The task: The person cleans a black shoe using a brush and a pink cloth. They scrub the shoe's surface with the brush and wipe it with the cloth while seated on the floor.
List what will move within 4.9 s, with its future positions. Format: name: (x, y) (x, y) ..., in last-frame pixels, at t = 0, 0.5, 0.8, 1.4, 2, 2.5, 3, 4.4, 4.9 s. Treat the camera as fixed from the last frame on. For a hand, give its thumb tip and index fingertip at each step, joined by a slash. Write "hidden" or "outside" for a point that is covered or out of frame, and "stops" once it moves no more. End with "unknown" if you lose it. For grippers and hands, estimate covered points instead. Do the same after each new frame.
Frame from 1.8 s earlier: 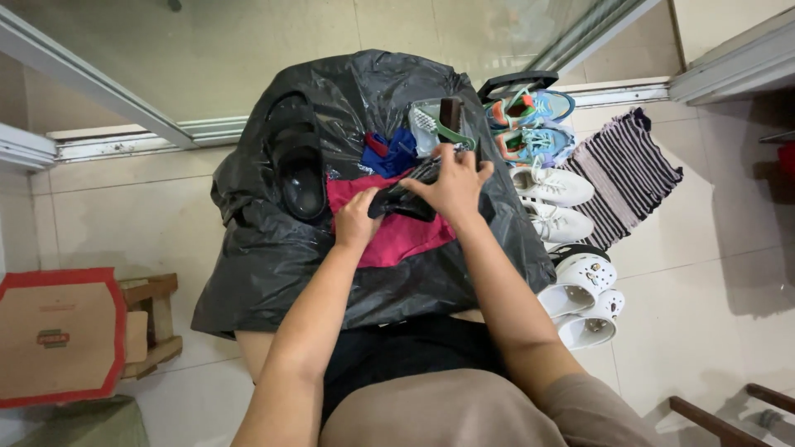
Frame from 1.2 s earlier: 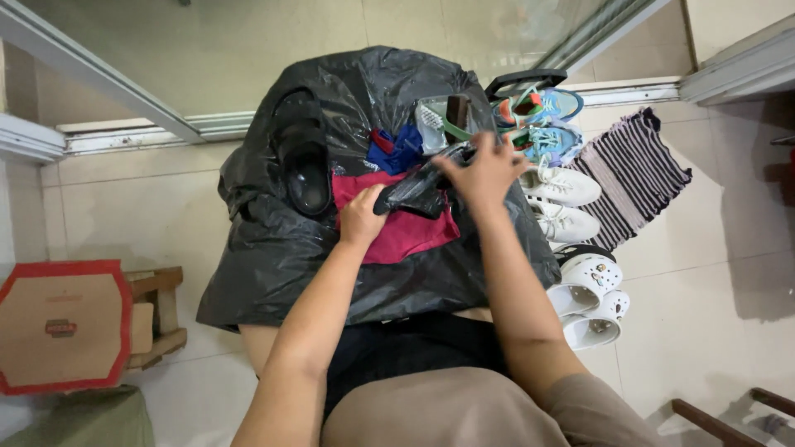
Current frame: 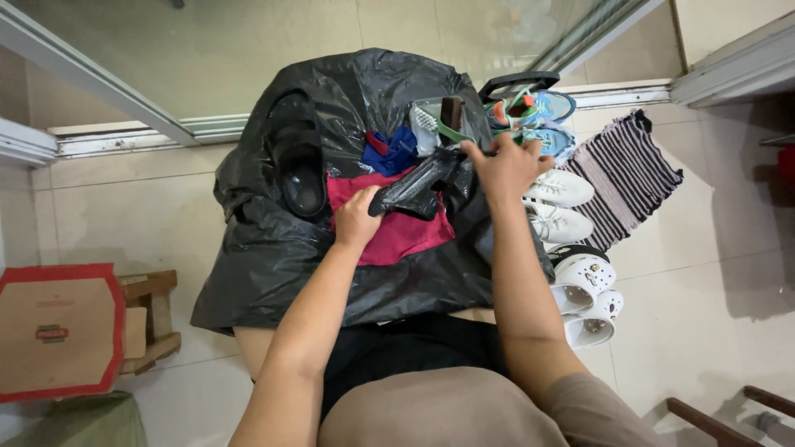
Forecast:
black sandal: (416, 187) (414, 187) (412, 187) (413, 190) (412, 192) (412, 193) (412, 192) (409, 190) (399, 177)
left hand: (383, 207)/(381, 189) (383, 206)/(381, 188) (383, 208)/(380, 188) (383, 209)/(379, 189) (384, 211)/(380, 193) (383, 210)/(380, 193) (382, 208)/(380, 191) (376, 206)/(376, 191) (379, 176)/(394, 157)
right hand: (463, 145)/(491, 153) (460, 146)/(491, 152) (400, 186)/(430, 180) (421, 170)/(452, 170) (453, 150)/(480, 152) (457, 154)/(485, 157) (475, 147)/(505, 152) (440, 166)/(462, 169) (472, 174)/(473, 176)

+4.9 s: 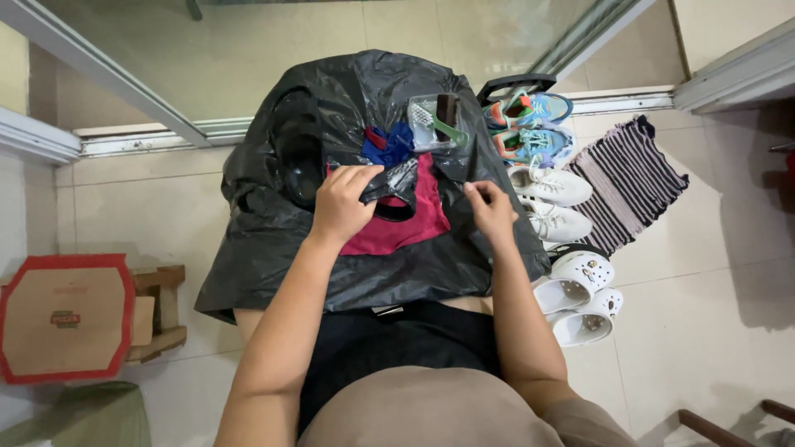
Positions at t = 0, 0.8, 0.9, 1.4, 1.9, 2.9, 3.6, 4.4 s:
black sandal: (394, 189) (418, 195) stops
left hand: (375, 188)/(388, 169) (418, 194)/(410, 169) (420, 196)/(412, 169) (421, 192)/(412, 167) (417, 191)/(406, 166) stops
right hand: (470, 187)/(472, 188) (445, 181)/(461, 185) (439, 181)/(453, 181) (422, 181)/(437, 179) (438, 178)/(448, 182) (425, 182)/(437, 181) (437, 173)/(453, 178) (435, 175)/(450, 179)

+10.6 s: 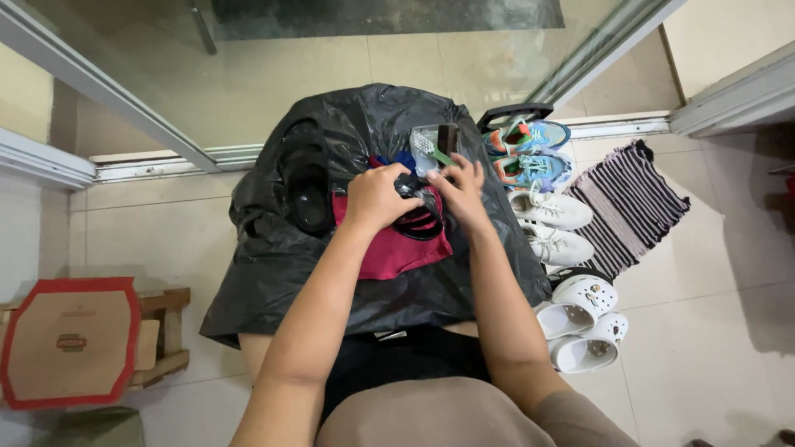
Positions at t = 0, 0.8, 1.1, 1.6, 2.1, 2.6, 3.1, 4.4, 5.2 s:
left hand: (415, 202)/(406, 177) (414, 202)/(405, 177) (412, 202)/(403, 177) (410, 201)/(397, 175) (410, 202)/(398, 176) (409, 202)/(397, 177) (407, 200)/(394, 175) (403, 205)/(388, 177) (404, 205)/(388, 178)
right hand: (431, 175)/(441, 182) (434, 177)/(446, 187) (436, 182)/(446, 192) (439, 191)/(452, 201) (438, 189)/(449, 203) (435, 189)/(442, 204) (437, 196)/(445, 213) (443, 206)/(442, 212) (437, 204)/(433, 213)

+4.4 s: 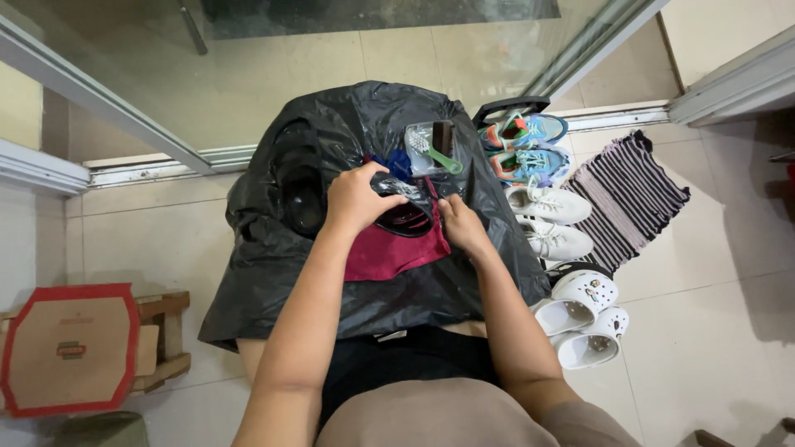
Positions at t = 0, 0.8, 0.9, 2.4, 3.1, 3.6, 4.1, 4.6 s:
right hand: (441, 203)/(440, 209) (434, 201)/(431, 210) (429, 202)/(425, 212) (422, 198)/(425, 209) (421, 200)/(424, 210) (421, 199)/(426, 207) (428, 201)/(432, 211) (415, 205)/(419, 211)

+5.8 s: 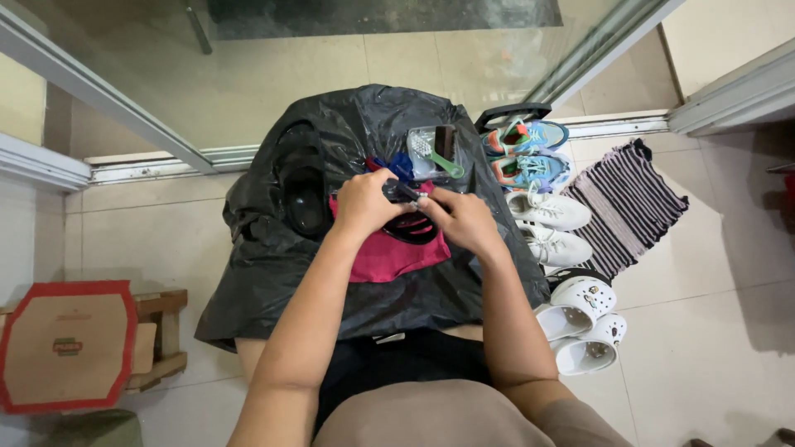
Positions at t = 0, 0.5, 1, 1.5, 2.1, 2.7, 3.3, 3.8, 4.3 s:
black sandal: (406, 206) (407, 207) (406, 208) (408, 208) (405, 207) (412, 208) (403, 211) (408, 206) (425, 203)
left hand: (407, 208)/(394, 185) (406, 209)/(393, 185) (409, 210)/(394, 186) (406, 211)/(393, 186) (403, 210)/(392, 187) (408, 212)/(396, 188) (398, 212)/(382, 191) (411, 208)/(423, 165) (436, 205)/(430, 179)
right hand: (423, 205)/(426, 212) (431, 207)/(435, 214) (425, 210)/(423, 214) (435, 208)/(440, 219) (419, 207)/(425, 221) (439, 202)/(445, 214) (426, 204)/(436, 215) (440, 205)/(441, 218) (449, 180)/(463, 191)

